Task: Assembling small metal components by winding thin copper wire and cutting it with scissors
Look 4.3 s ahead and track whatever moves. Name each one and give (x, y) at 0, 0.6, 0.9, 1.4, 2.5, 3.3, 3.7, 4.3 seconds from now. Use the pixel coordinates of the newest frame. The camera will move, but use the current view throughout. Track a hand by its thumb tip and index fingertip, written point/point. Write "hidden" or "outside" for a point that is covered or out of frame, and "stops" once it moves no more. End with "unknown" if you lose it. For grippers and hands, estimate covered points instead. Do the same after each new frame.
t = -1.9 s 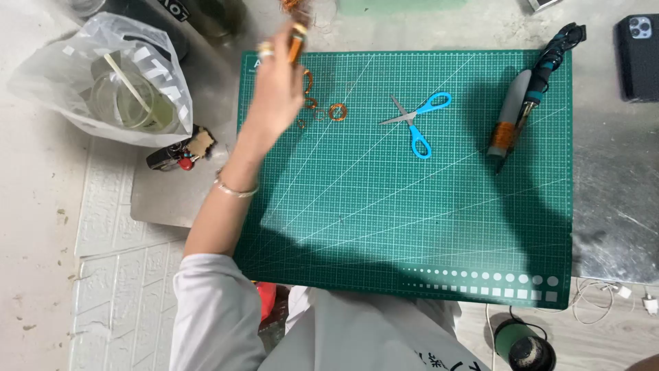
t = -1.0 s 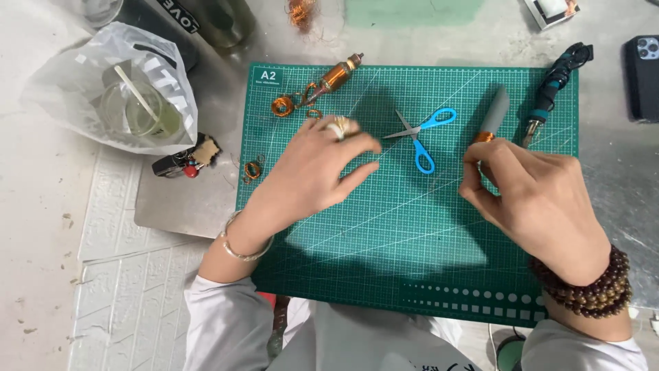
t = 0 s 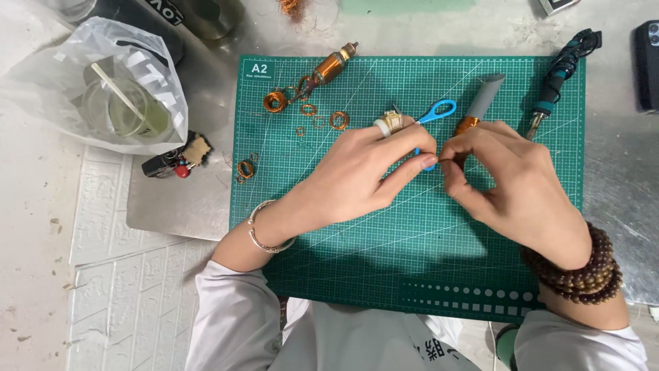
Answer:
thin copper wire strand: (440, 161) (434, 169) (425, 161) (422, 167) (436, 188) (430, 148) (407, 120) (442, 173)
left hand: (432, 161)/(426, 158) (399, 177)/(402, 172) (392, 162)/(392, 155) (408, 173)/(412, 165) (409, 185)/(421, 191) (365, 176)/(369, 175) (316, 111)/(318, 123) (433, 182)/(436, 157)
right hand: (445, 166)/(445, 158) (461, 166)/(462, 172) (456, 159)/(457, 162) (425, 188)/(424, 164) (445, 177)/(451, 188) (485, 108)/(488, 127) (482, 111)/(484, 128) (438, 177)/(445, 172)

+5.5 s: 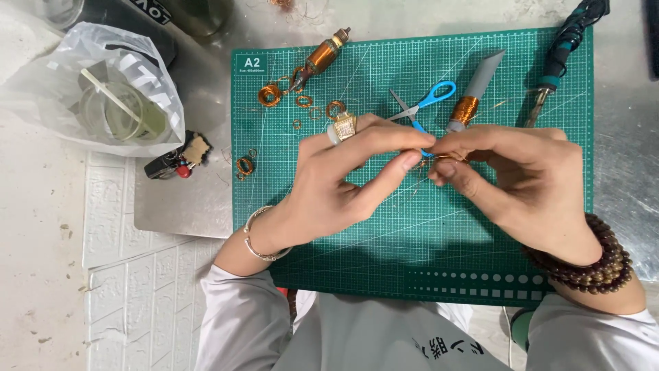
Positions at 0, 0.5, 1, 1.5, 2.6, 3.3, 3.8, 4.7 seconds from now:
thin copper wire strand: (437, 155) (428, 151) (433, 161) (445, 148) (436, 142) (448, 119) (434, 138) (435, 135)
left hand: (414, 157)/(426, 140) (409, 149)/(416, 138) (422, 158)/(428, 151) (414, 140)/(439, 147) (396, 133)/(405, 141) (418, 177)/(412, 120) (419, 145)/(426, 142) (430, 144)/(427, 137)
right hand: (438, 167)/(435, 152) (455, 176)/(447, 154) (437, 155)/(432, 117) (437, 150)/(435, 145) (459, 145)/(457, 150) (446, 129)/(449, 123) (463, 138)/(444, 118) (442, 129)/(440, 120)

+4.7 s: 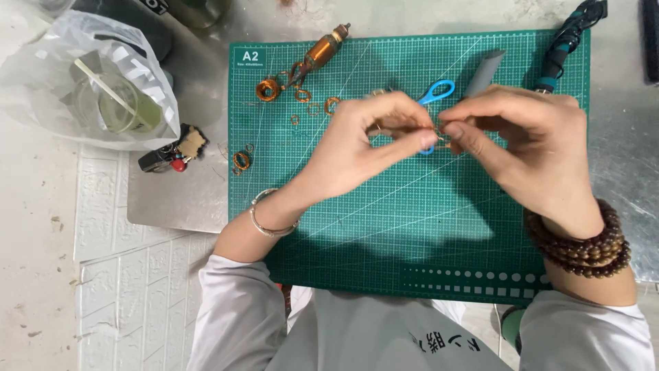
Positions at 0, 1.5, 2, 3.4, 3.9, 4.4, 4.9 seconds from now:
thin copper wire strand: (440, 134) (400, 96) (404, 125) (404, 133) (417, 142) (411, 152) (417, 146)
left hand: (435, 143)/(432, 136) (387, 91)/(389, 92) (399, 127)/(400, 129) (397, 134)/(399, 133) (404, 146)/(409, 142) (398, 137)/(405, 135) (413, 151)/(423, 137)
right hand: (446, 128)/(445, 119) (565, 138)/(567, 93) (427, 172)/(436, 140) (428, 161)/(440, 121) (431, 136)/(430, 141) (421, 144)/(420, 150) (422, 143)/(422, 150)

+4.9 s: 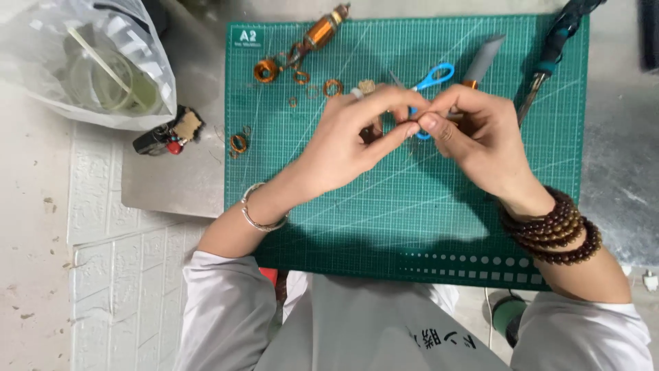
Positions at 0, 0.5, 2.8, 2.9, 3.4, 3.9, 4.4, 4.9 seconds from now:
thin copper wire strand: (418, 121) (420, 121) (390, 125) (386, 118) (383, 110) (389, 120) (391, 138) (406, 140)
left hand: (415, 125)/(425, 110) (417, 118)/(416, 116) (381, 119)/(381, 120) (377, 112)/(377, 112) (372, 104)/(373, 103) (378, 113)/(378, 110) (381, 120)/(380, 113) (403, 144)/(408, 135)
right hand: (423, 118)/(423, 125) (414, 153)/(431, 132) unknown

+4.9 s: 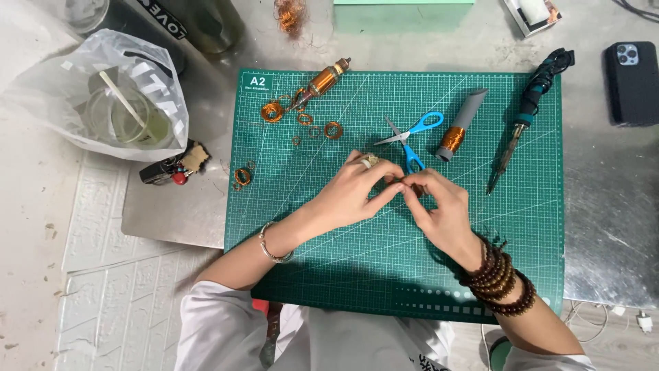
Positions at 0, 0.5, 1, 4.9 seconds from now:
thin copper wire strand: (402, 182) (406, 200) (420, 205) (409, 191)
left hand: (399, 187)/(403, 178) (400, 201)/(397, 211) (394, 204)/(392, 208) (383, 201)/(386, 192)
right hand: (404, 186)/(401, 186) (409, 194)/(406, 196) (446, 193)/(444, 198) (620, 218)/(597, 205)

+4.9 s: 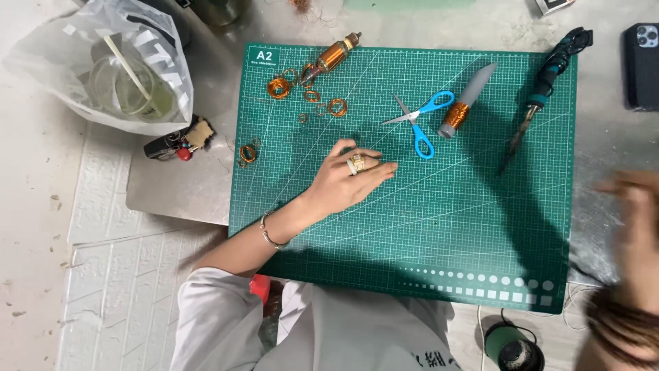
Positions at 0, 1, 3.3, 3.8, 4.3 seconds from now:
thin copper wire strand: (417, 167) (450, 164) (392, 167) (386, 168) (401, 175)
left hand: (390, 177)/(393, 168) (384, 174)/(385, 171) (380, 167)/(379, 164) (380, 169)/(379, 169) (381, 170)/(383, 174)
right hand: (632, 197)/(609, 184) (476, 163)/(475, 167) (633, 178)/(623, 161) (394, 173)/(388, 173) (414, 180)/(409, 183)

